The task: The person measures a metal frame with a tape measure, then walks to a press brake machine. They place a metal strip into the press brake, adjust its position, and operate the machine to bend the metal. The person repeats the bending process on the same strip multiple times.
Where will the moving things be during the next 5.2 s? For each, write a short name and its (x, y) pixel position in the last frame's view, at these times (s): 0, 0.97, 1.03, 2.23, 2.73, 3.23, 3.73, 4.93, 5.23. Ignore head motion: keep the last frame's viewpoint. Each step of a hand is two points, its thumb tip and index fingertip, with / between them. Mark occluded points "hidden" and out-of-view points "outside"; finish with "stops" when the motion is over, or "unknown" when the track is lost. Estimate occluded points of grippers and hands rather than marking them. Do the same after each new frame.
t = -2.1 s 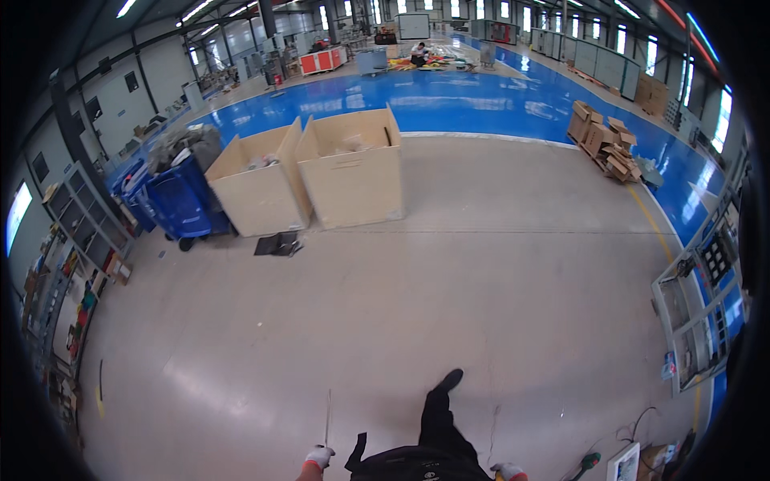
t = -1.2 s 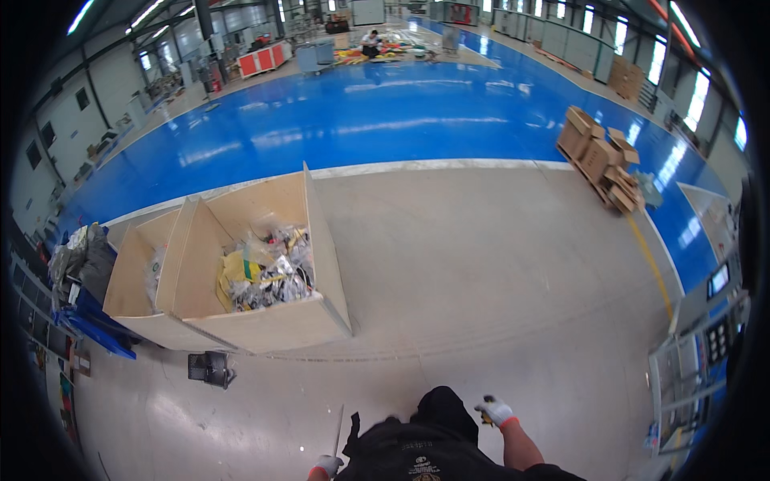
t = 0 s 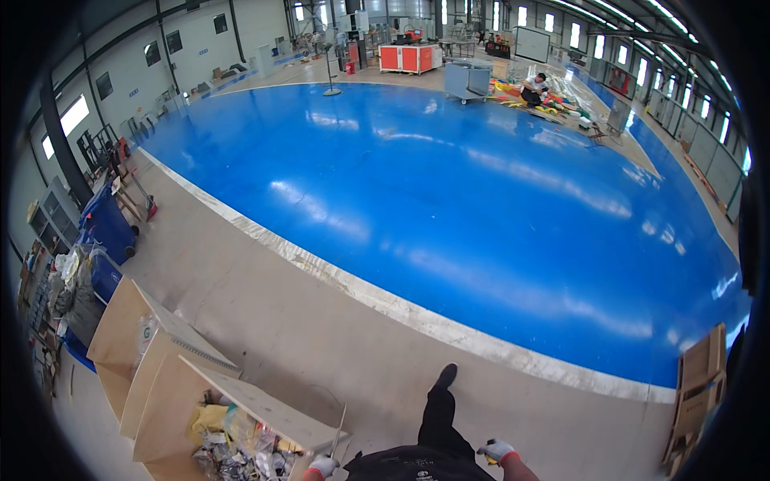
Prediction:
yellow and blue tape measure: (491, 458) (464, 195) (464, 190) (421, 103) (414, 88) (409, 78) hidden (403, 53) (407, 53)
shiny metal strip with holes: (338, 435) (362, 204) (365, 192) (368, 99) (369, 88) (370, 81) hidden hidden (381, 60)
left hand: (341, 463)/(336, 465) (369, 210)/(368, 216) (370, 199)/(369, 205) (376, 100)/(376, 103) (375, 90)/(375, 92) (373, 81)/(373, 83) (380, 73)/(380, 74) (384, 62)/(384, 63) (382, 60)/(381, 61)
right hand: (477, 454)/(487, 451) (453, 188)/(460, 196) (453, 185)/(459, 193) (415, 101)/(420, 106) (405, 80)/(409, 84) (405, 76)/(409, 80) (402, 65)/(405, 68) (404, 52)/(403, 53) (408, 52)/(408, 53)

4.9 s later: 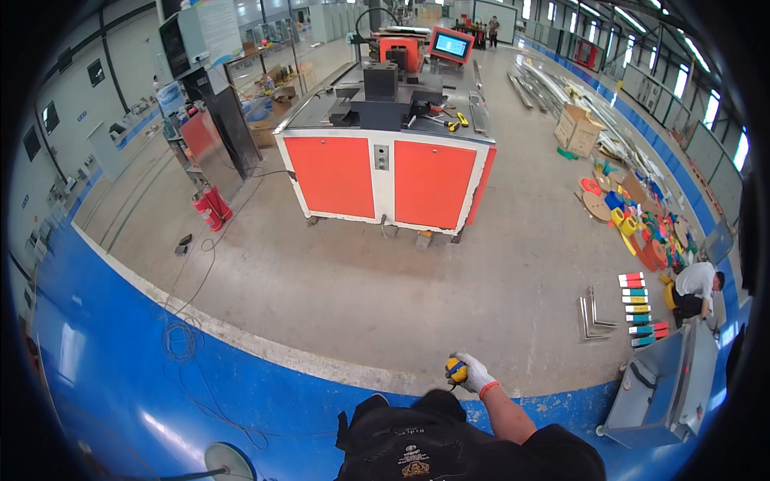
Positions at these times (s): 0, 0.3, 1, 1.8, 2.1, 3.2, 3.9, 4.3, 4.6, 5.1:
yellow and blue tape measure: (456, 370) (445, 276) (416, 108) hidden hidden hidden hidden hidden (417, 99) (417, 99)
shiny metal strip with holes: hidden (288, 354) (291, 137) (343, 82) (323, 61) (343, 87) (346, 87) (343, 88) (344, 86) (349, 72)
left hand: (346, 456)/(344, 456) (301, 377)/(295, 377) (282, 159)/(277, 150) (330, 81)/(330, 77) (333, 49)/(334, 50) (319, 71)/(324, 70) (322, 79)/(326, 80) (326, 81)/(331, 86) (301, 88)/(305, 89) (308, 68)/(304, 71)
right hand: (458, 352)/(452, 357) (452, 276)/(448, 278) (420, 127)/(426, 116) (429, 80)/(434, 76) (423, 66)/(427, 63) (374, 66)/(378, 69) (407, 69)/(411, 74) stops

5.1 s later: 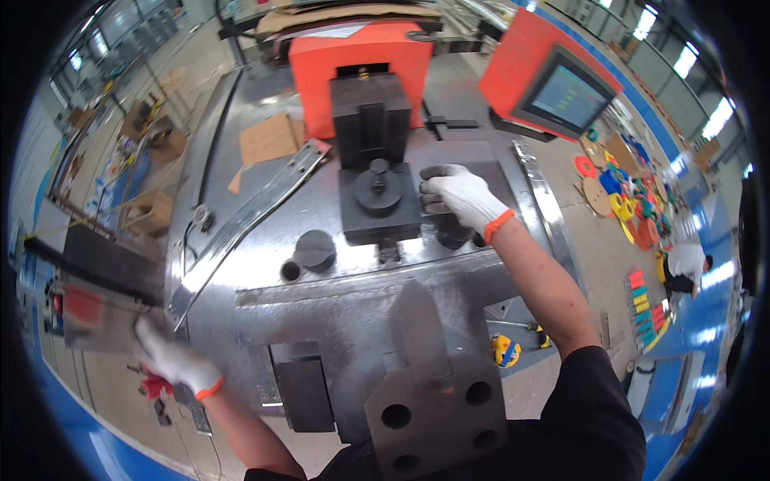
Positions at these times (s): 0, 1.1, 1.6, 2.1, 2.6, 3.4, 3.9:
left hand: (139, 320)/(136, 313) (363, 176)/(351, 191) (352, 175)/(344, 188) (349, 172)/(348, 187) (350, 182)/(335, 191) (350, 178)/(339, 186) (208, 263)/(205, 226)
right hand: (424, 183)/(422, 177) (436, 199)/(425, 191) (398, 169)/(398, 179) (399, 189)/(402, 183) (417, 188)/(406, 180) (397, 164)/(413, 170) (407, 161)/(423, 169)

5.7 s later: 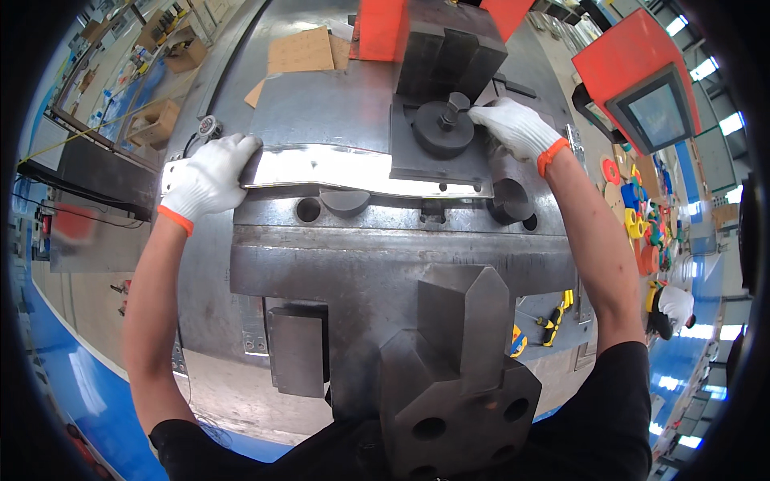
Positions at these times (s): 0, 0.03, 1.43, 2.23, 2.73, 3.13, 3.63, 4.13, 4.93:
shiny metal strip with holes: (327, 167) (328, 168) (339, 177) (346, 173) (346, 173) (346, 173) (346, 173) (361, 175) (347, 173)
left hand: (237, 174)/(255, 146) (238, 177)/(256, 148) (258, 188)/(276, 149) (213, 229)/(182, 219) (224, 228)/(202, 217) (222, 228)/(201, 217) (225, 223)/(193, 208) (256, 197)/(282, 145) (264, 183)/(280, 153)
right hand: (472, 124)/(480, 129) (469, 125)/(477, 128) (579, 145)/(588, 136) (655, 128)/(678, 130) (655, 126)/(678, 130) (651, 134)/(674, 130) (651, 151)/(672, 140) (519, 175)/(518, 158) (507, 178)/(504, 159)

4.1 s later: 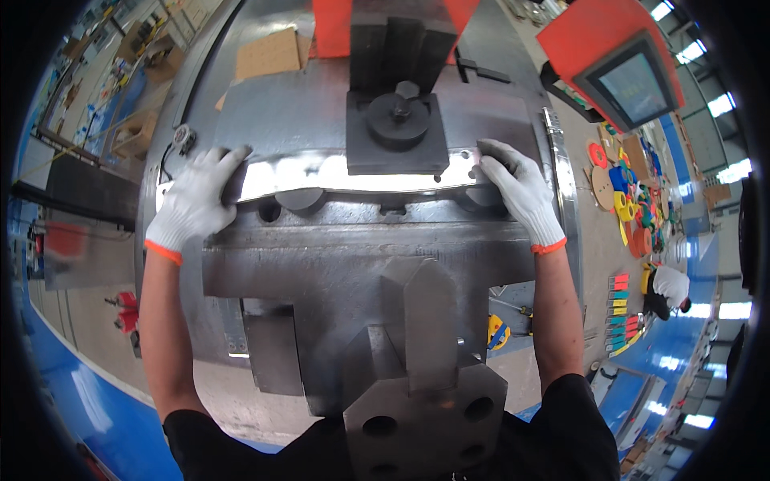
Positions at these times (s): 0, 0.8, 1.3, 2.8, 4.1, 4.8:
left hand: (221, 201)/(243, 149) (228, 187)/(242, 157) (236, 189)/(247, 155) stops
right hand: (484, 160)/(484, 142) (472, 163)/(470, 145) (478, 159)/(473, 144) (473, 156)/(469, 145) (475, 161)/(470, 147) (467, 169)/(471, 145)

